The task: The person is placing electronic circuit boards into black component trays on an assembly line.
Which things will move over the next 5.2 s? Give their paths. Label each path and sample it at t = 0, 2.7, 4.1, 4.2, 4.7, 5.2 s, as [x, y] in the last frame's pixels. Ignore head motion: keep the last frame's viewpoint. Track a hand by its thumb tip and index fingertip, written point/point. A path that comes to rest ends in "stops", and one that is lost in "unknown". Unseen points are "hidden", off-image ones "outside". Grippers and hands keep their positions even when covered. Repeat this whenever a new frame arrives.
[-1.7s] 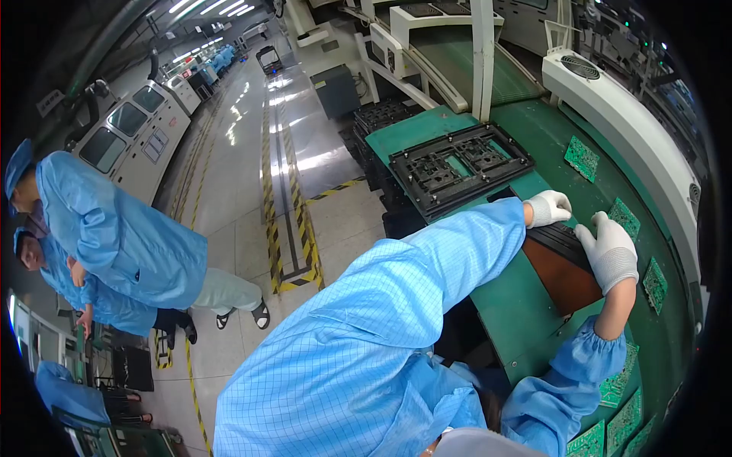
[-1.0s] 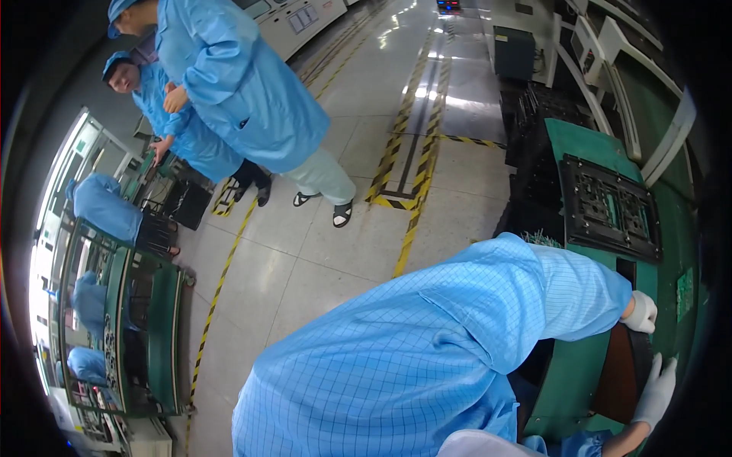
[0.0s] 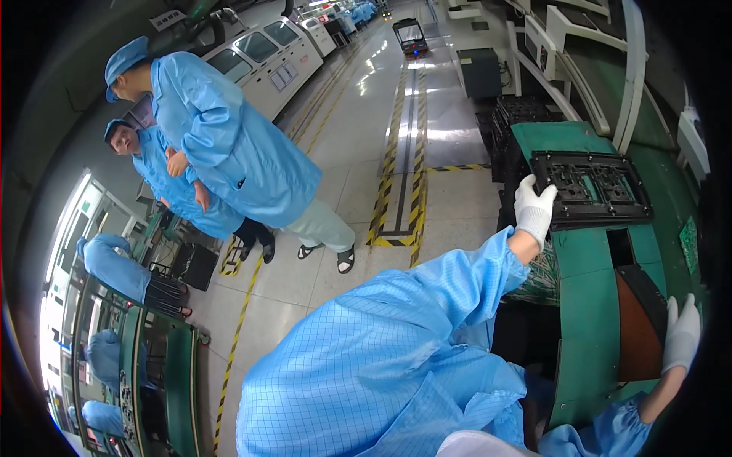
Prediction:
black component tray: [591, 186] [591, 186] [592, 200] [587, 201] [584, 192] [583, 191]
left hand: [552, 189]/[532, 178] [537, 202]/[531, 191] [551, 192]/[534, 186] [543, 189]/[525, 180] [552, 183]/[552, 183] [567, 201]/[567, 199]

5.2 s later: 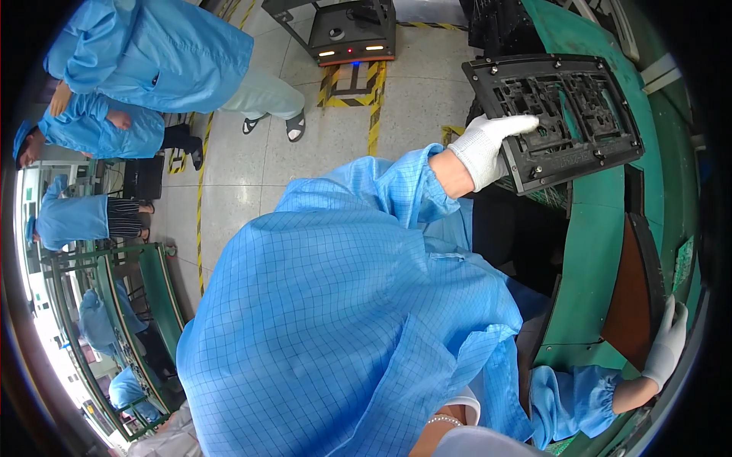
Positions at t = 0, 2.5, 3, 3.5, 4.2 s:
black component tray: [560, 115] [289, 70] [279, 69] [293, 68] [290, 58]
left hand: [531, 123]/[534, 119] [256, 96]/[272, 120] [264, 103]/[280, 118] [274, 96]/[303, 95] [276, 87]/[303, 84]

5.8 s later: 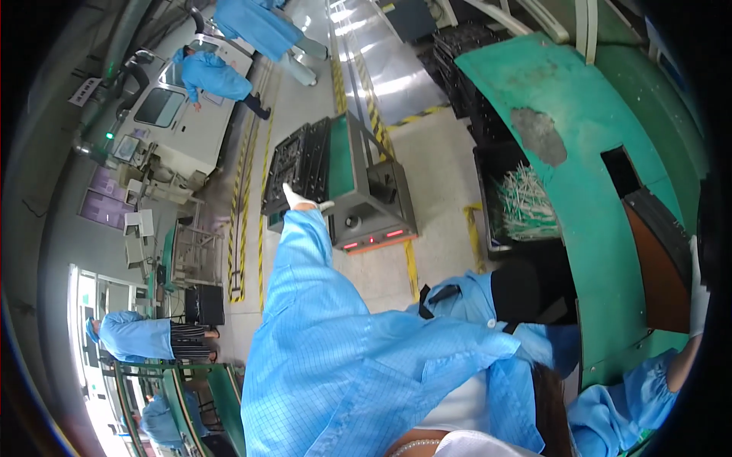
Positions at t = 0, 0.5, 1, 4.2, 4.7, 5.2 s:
black component tray: [287, 168] [306, 151] [258, 175] stops
left hand: [284, 181]/[300, 191] [313, 184]/[329, 188] [339, 196]/[341, 200] [305, 232]/[309, 232] [373, 194]/[380, 194] [324, 163]/[327, 157]

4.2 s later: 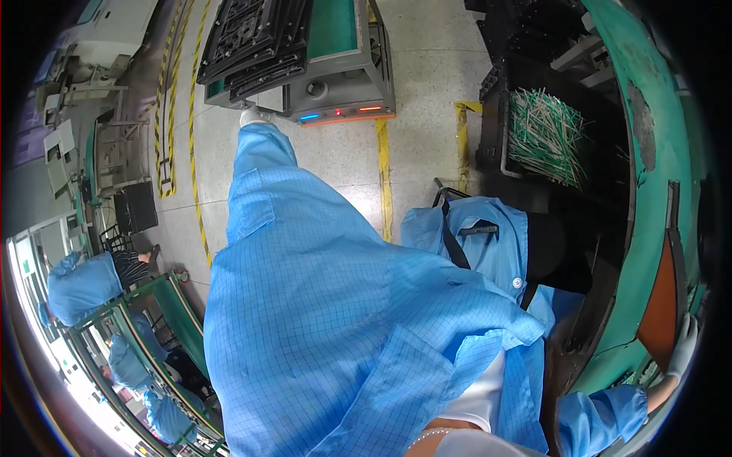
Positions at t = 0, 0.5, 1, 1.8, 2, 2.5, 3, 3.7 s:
left hand: [251, 104]/[256, 104] [362, 62]/[368, 62] [301, 12]/[304, 6] [639, 312]/[648, 298] [626, 353]/[628, 348] [594, 361]/[595, 350] stops

